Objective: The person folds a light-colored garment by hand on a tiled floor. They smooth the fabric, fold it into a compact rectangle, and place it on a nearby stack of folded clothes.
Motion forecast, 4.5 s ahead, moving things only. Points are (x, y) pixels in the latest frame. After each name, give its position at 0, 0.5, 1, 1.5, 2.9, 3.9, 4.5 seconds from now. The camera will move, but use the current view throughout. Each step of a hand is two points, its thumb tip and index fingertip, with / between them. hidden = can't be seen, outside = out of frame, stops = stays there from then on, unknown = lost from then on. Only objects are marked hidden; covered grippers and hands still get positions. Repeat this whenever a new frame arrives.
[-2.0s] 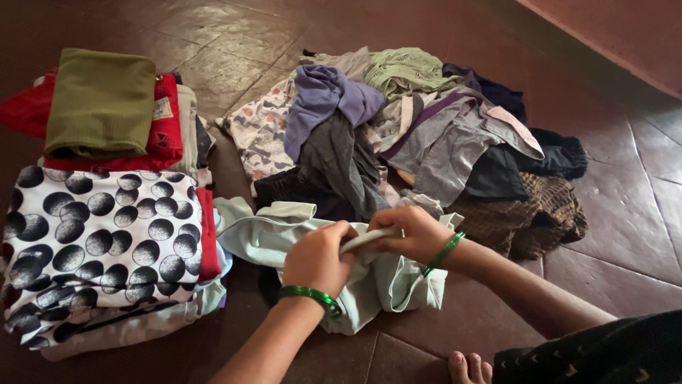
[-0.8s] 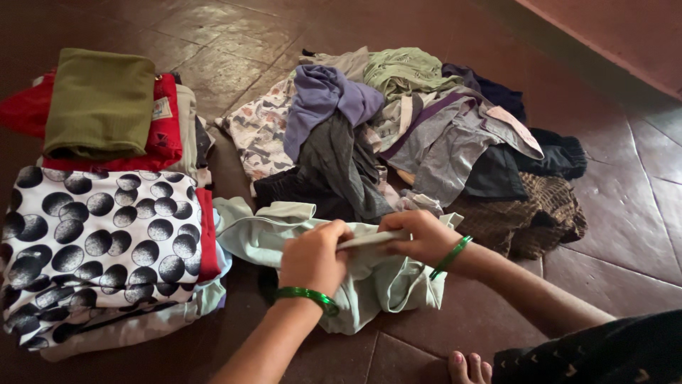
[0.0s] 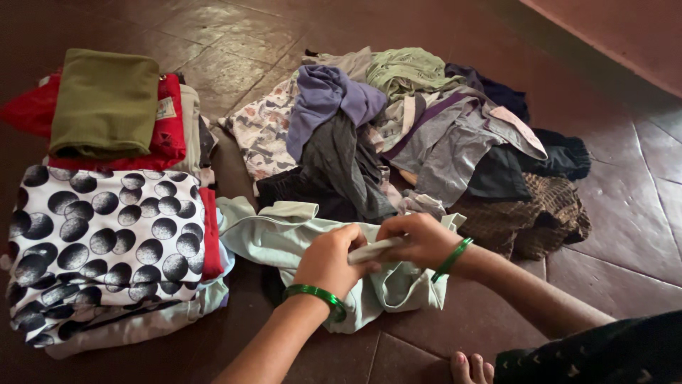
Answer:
left hand: (377, 267)/(359, 251) (372, 246)/(366, 236) (371, 254)/(364, 244) (373, 251)/(364, 245) (367, 256)/(362, 247) (364, 257)/(359, 251) (366, 265)/(353, 256)

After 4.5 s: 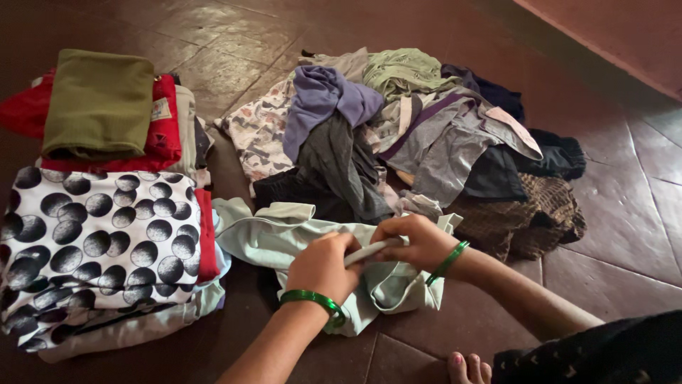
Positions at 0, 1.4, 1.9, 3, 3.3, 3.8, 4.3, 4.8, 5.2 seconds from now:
left hand: (365, 265)/(352, 257) (346, 259)/(342, 246) (345, 259)/(343, 247) (374, 253)/(361, 245) (364, 243)/(356, 237) (360, 245)/(357, 234) (358, 242)/(354, 236) stops
right hand: (380, 260)/(376, 251) (389, 255)/(389, 249) (389, 258)/(388, 249) (380, 284)/(375, 258) (380, 253)/(382, 249) (371, 259)/(374, 250) (386, 262)/(382, 239) (384, 252)/(387, 246) (377, 261)/(375, 248)

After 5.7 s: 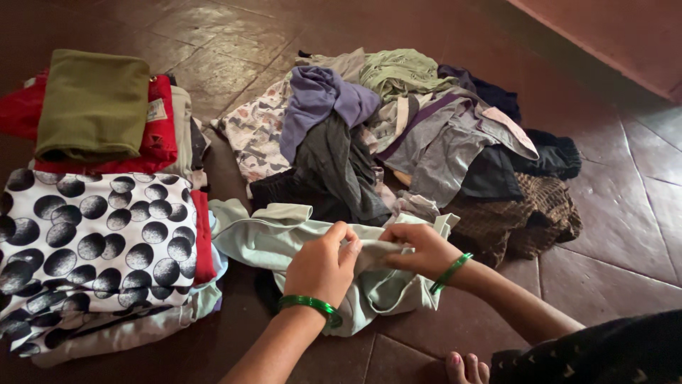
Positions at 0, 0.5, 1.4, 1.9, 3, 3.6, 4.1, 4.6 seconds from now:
pale mint-green garment: (362, 265) (356, 261) (347, 258) (341, 242) (342, 271) (343, 99) (344, 117) (347, 238)
left hand: (358, 241)/(352, 243) (337, 227)/(332, 229) (335, 191)/(321, 195) (301, 168)/(287, 169) (246, 252)/(251, 248) (205, 49)/(229, 73) (229, 139)/(201, 121) (336, 307)/(333, 280)
right hand: (385, 261)/(382, 250) (380, 257)/(382, 246) (388, 277)/(385, 254) (430, 256)/(420, 238) (465, 318)/(453, 302) (498, 101)/(502, 87) (470, 132)/(470, 112) (416, 272)/(411, 261)

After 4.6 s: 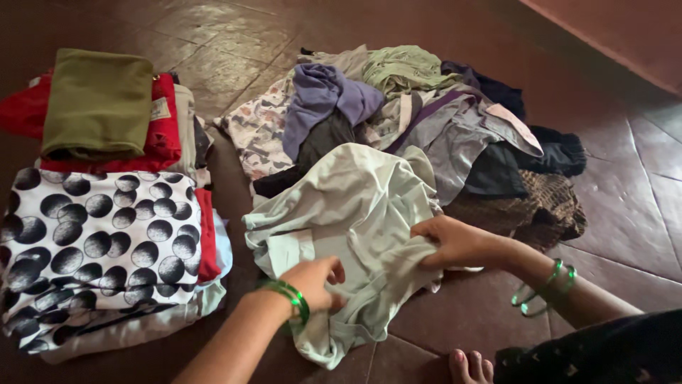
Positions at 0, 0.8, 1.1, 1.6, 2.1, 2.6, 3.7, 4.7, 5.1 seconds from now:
pale mint-green garment: (352, 235) (355, 223) (371, 212) (358, 220) (365, 224) (361, 225) (352, 229) (360, 230) (361, 227)
left hand: (340, 304)/(338, 277) (320, 279)/(326, 255) (289, 224)/(286, 209) (276, 234)/(283, 231) (296, 236)/(292, 227) (301, 239)/(288, 234) (308, 203)/(310, 208) (358, 169)/(358, 171) (371, 186)/(364, 190)
right hand: (421, 270)/(416, 258) (441, 187)/(431, 180) (439, 192)/(428, 198) (427, 206)/(423, 200) (431, 210)/(423, 205) (423, 215)/(418, 211) (416, 194)/(415, 192) (366, 183)/(367, 175) (377, 182)/(377, 169)

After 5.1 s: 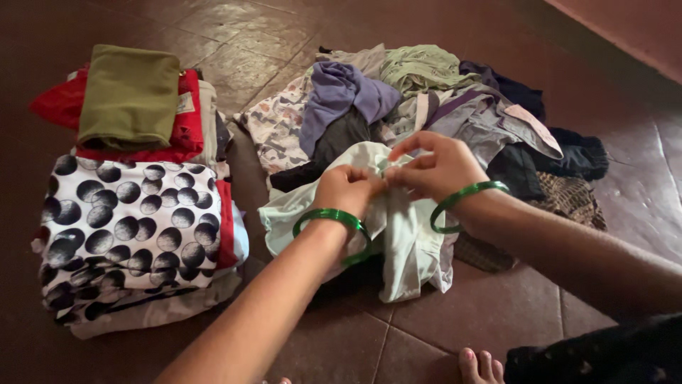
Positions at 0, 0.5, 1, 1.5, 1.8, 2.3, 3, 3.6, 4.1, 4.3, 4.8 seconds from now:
pale mint-green garment: (375, 219) (378, 215) (379, 219) (379, 221) (382, 225) (382, 225) (385, 214) (374, 206) (374, 203) stops
left hand: (386, 179)/(379, 182) (372, 171)/(356, 173) (389, 192)/(376, 184) (392, 192)/(377, 181) (394, 195)/(371, 180) (379, 203)/(370, 177) (370, 222)/(366, 208) (314, 219)/(330, 204) (317, 233)/(321, 222) (301, 213)/(308, 202) (326, 261)/(338, 261)
right hand: (392, 174)/(393, 161) (394, 183)/(400, 163) (396, 179)/(399, 167) (396, 177)/(396, 175) (395, 184)/(390, 180) (392, 212)/(382, 175) (399, 171)/(394, 156) (409, 151)/(410, 152) (414, 152)/(414, 152) (420, 142)/(419, 143) (434, 135)/(434, 139)

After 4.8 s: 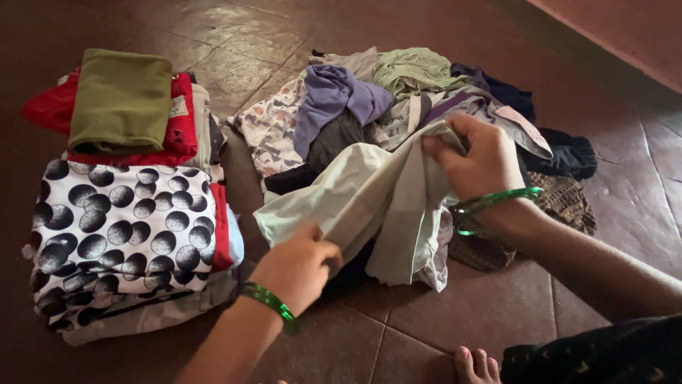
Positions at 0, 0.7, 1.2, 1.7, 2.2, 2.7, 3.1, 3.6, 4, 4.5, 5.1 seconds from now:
left hand: (322, 265)/(333, 265) (361, 278)/(353, 260) (389, 258)/(346, 254) (344, 250)/(339, 245) (311, 213)/(287, 241) (315, 257)/(316, 223) (317, 238)/(320, 239) (328, 266)/(317, 267) (317, 257)/(299, 253) (287, 244)/(277, 211) (259, 198)/(272, 202)
right hand: (427, 139)/(427, 143) (422, 140)/(423, 143) (393, 158)/(392, 151) (403, 152)/(400, 149) (433, 131)/(436, 129) (431, 136)/(431, 127) (426, 136)/(425, 127) (435, 132)/(436, 128) (443, 133)/(443, 126) (455, 144)/(445, 141) (430, 173)/(423, 186)

